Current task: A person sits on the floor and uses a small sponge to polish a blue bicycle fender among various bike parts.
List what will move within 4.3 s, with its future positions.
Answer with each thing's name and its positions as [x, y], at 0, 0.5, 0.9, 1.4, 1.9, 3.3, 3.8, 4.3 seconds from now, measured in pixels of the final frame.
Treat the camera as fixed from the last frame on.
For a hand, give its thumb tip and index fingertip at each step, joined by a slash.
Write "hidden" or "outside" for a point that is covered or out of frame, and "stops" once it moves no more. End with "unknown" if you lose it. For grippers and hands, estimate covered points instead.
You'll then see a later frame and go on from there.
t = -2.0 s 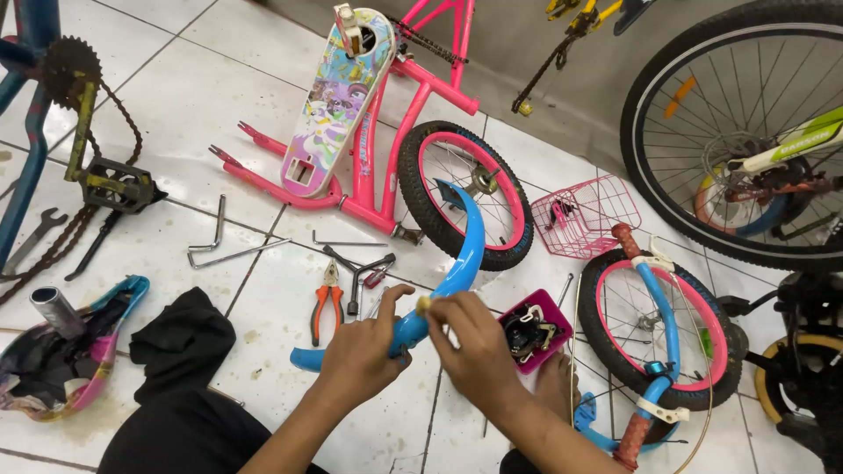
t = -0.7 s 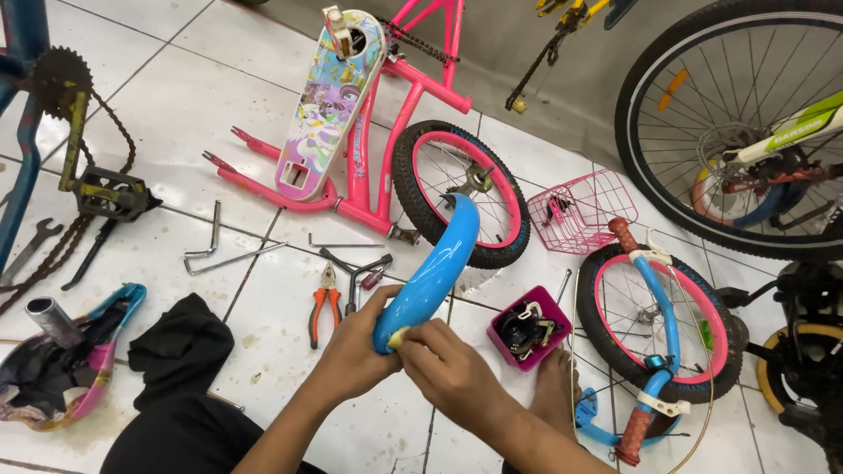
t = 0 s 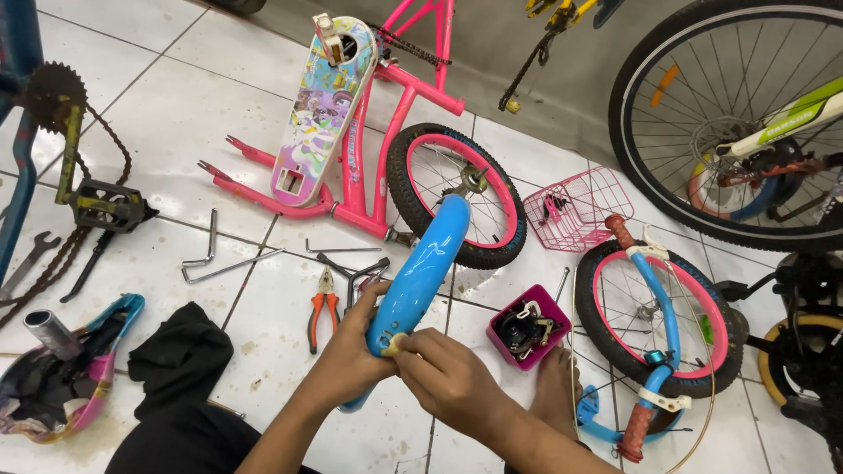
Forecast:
blue bicycle fender: [410, 294] [413, 296] [423, 322] [421, 327] [438, 311] [420, 312] stops
small yellow sponge: [395, 344] [423, 306] [429, 300] [430, 304] [403, 340] [388, 306] [384, 307] [381, 308]
left hand: [408, 358]/[403, 294] [397, 365]/[409, 298] [399, 370]/[423, 309] [399, 369]/[417, 306] [401, 371]/[425, 296] [393, 308]/[387, 314] stops
right hand: [397, 357]/[398, 356] [426, 316]/[425, 315] [433, 308]/[429, 305] [436, 312]/[432, 310] [407, 347]/[402, 347] [546, 406]/[528, 380] unknown

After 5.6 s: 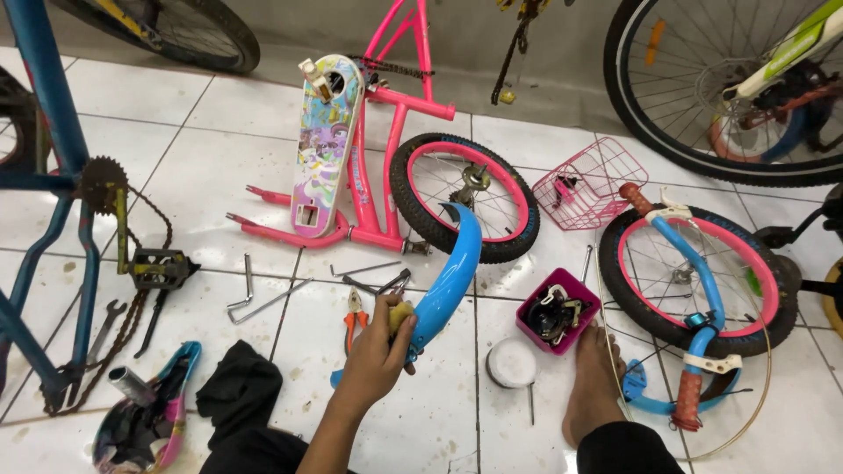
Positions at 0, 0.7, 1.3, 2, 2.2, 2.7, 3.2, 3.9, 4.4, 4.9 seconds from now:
blue bicycle fender: [433, 309] [431, 313] [429, 308] [425, 298] [427, 301] [432, 302] [431, 302] [453, 277] [431, 295] [437, 280]
small yellow sponge: [400, 315] [398, 317] [396, 312] [394, 303] [396, 306] [398, 311] [396, 310] [415, 293] [436, 272] [426, 292]
left hand: [413, 317]/[409, 310] [411, 317]/[413, 307] [411, 316]/[410, 307] [411, 316]/[410, 305] [414, 315]/[412, 304] [411, 314]/[410, 304] [406, 315]/[407, 305] [412, 321]/[399, 288] [407, 312]/[420, 321] [411, 314]/[421, 323]
right hand: [574, 371]/[592, 319] [581, 367]/[591, 321] [576, 386]/[591, 321] [582, 360]/[577, 323] [579, 372]/[592, 315] [587, 360]/[591, 315] [588, 298]/[591, 288] [420, 302]/[404, 281] [434, 288]/[430, 278] [427, 302]/[426, 302]

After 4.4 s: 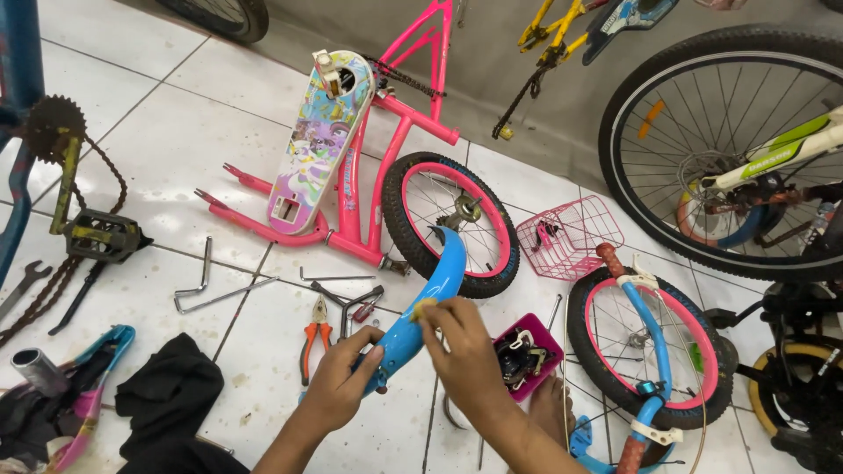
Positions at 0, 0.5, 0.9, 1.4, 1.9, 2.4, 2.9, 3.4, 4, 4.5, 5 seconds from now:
blue bicycle fender: [411, 329] [420, 314] [417, 314] [420, 310] [410, 316] [417, 312] [422, 334] [430, 338] [416, 323] [418, 319] [440, 337]
small yellow sponge: [423, 308] [410, 328] [399, 335] [402, 327] [407, 328] [394, 336] [450, 299] [454, 307] [408, 352] [421, 339] [464, 355]
left hand: [383, 345]/[393, 355] [386, 347]/[394, 357] [384, 344]/[392, 355] [386, 345]/[396, 356] [386, 368]/[396, 346] [391, 388]/[405, 339] [408, 396]/[402, 348] [395, 402]/[390, 386] [400, 393]/[411, 361] [403, 392]/[415, 360] [405, 397]/[399, 385]
right hand: [418, 325]/[416, 313] [409, 340]/[408, 340] [403, 343]/[405, 345] [407, 335]/[403, 334] [404, 345]/[403, 336] [403, 340]/[399, 338] [456, 299]/[453, 294] [453, 315]/[452, 305] [415, 361]/[415, 347] [422, 353]/[423, 343] [467, 365]/[465, 359]

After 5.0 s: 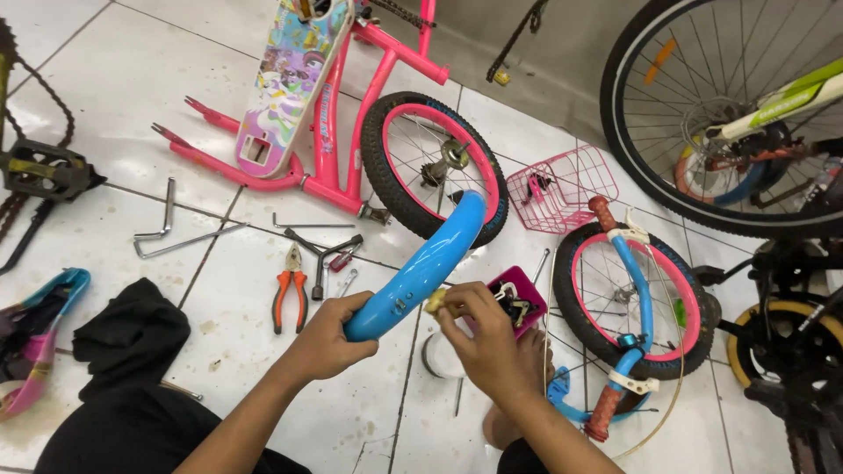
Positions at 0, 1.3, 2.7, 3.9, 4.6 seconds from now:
blue bicycle fender: [412, 284] [426, 297] stops
small yellow sponge: [436, 302] [458, 348] stops
right hand: [438, 312]/[437, 306] [457, 356]/[451, 346] [449, 356]/[446, 353] [451, 360]/[452, 350] [448, 359]/[449, 357]

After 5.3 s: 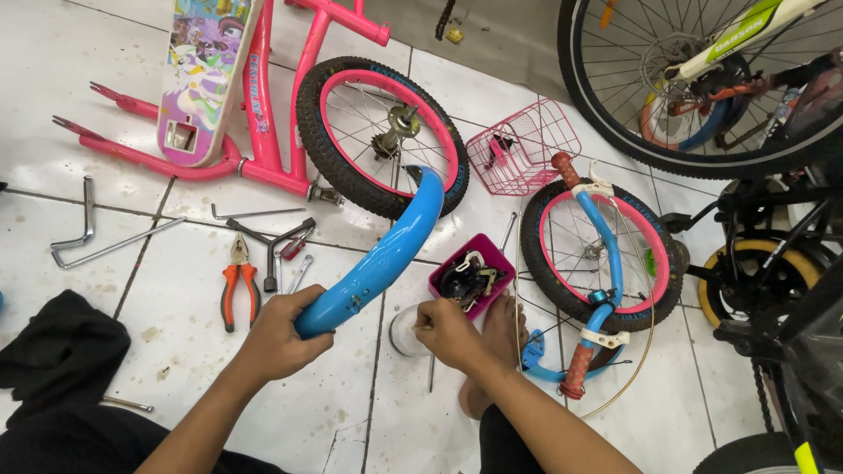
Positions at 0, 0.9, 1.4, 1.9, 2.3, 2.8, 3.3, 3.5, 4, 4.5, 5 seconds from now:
blue bicycle fender: [374, 273] [375, 271] [372, 267] [379, 267] [378, 260] [380, 266] [380, 261] [379, 256] [373, 253] [376, 248] [364, 243]
small yellow sponge: [421, 325] [418, 325] [429, 328] [424, 291] [353, 273] [361, 253] [325, 293] [361, 251] [358, 264] [350, 261] [339, 293]
left hand: [327, 335]/[334, 317] [329, 334]/[335, 315] [335, 330]/[332, 310] [348, 326]/[343, 299] [360, 328]/[348, 299] [364, 327]/[345, 312] [356, 327]/[341, 319] [363, 325]/[342, 319] [360, 318]/[347, 312] [357, 321]/[345, 317] [350, 310]/[345, 302]
right hand: [421, 331]/[420, 332] [419, 336]/[419, 331] [428, 335]/[429, 335] [419, 294]/[410, 283] [347, 285]/[348, 260] [347, 270]/[353, 266] [336, 290]/[336, 292] [353, 261]/[358, 260] [362, 268]/[360, 251] [348, 280]/[347, 272] [334, 299]/[342, 310]

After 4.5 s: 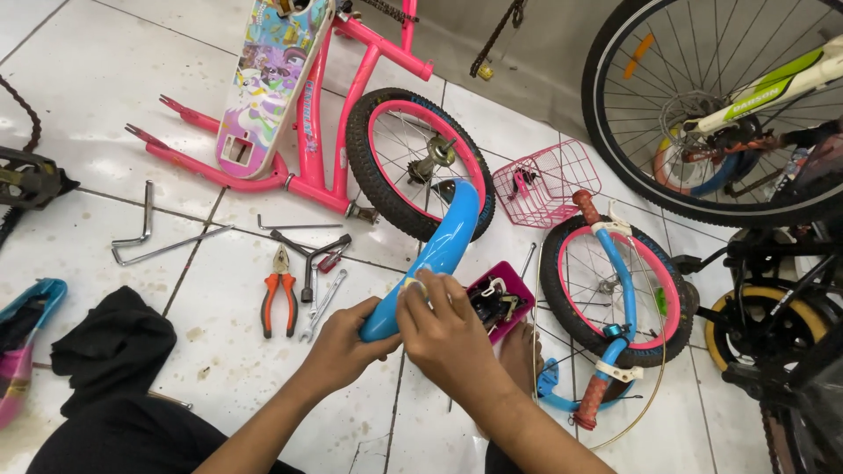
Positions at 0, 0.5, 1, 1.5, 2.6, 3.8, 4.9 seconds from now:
small yellow sponge: [410, 284] [400, 313] [428, 272] [420, 282] [403, 307] [428, 303] [412, 285]
left hand: [402, 340]/[389, 335] [398, 328]/[391, 321] [401, 332]/[393, 323] [403, 335]/[390, 331] [396, 332]/[396, 314] [402, 338]/[393, 328] [403, 339]/[396, 327]
right hand: [408, 301]/[405, 294] [396, 318]/[400, 328] [428, 287]/[429, 274] [425, 302]/[414, 286] [407, 316]/[407, 306] [432, 307]/[420, 278] [421, 302]/[412, 280]

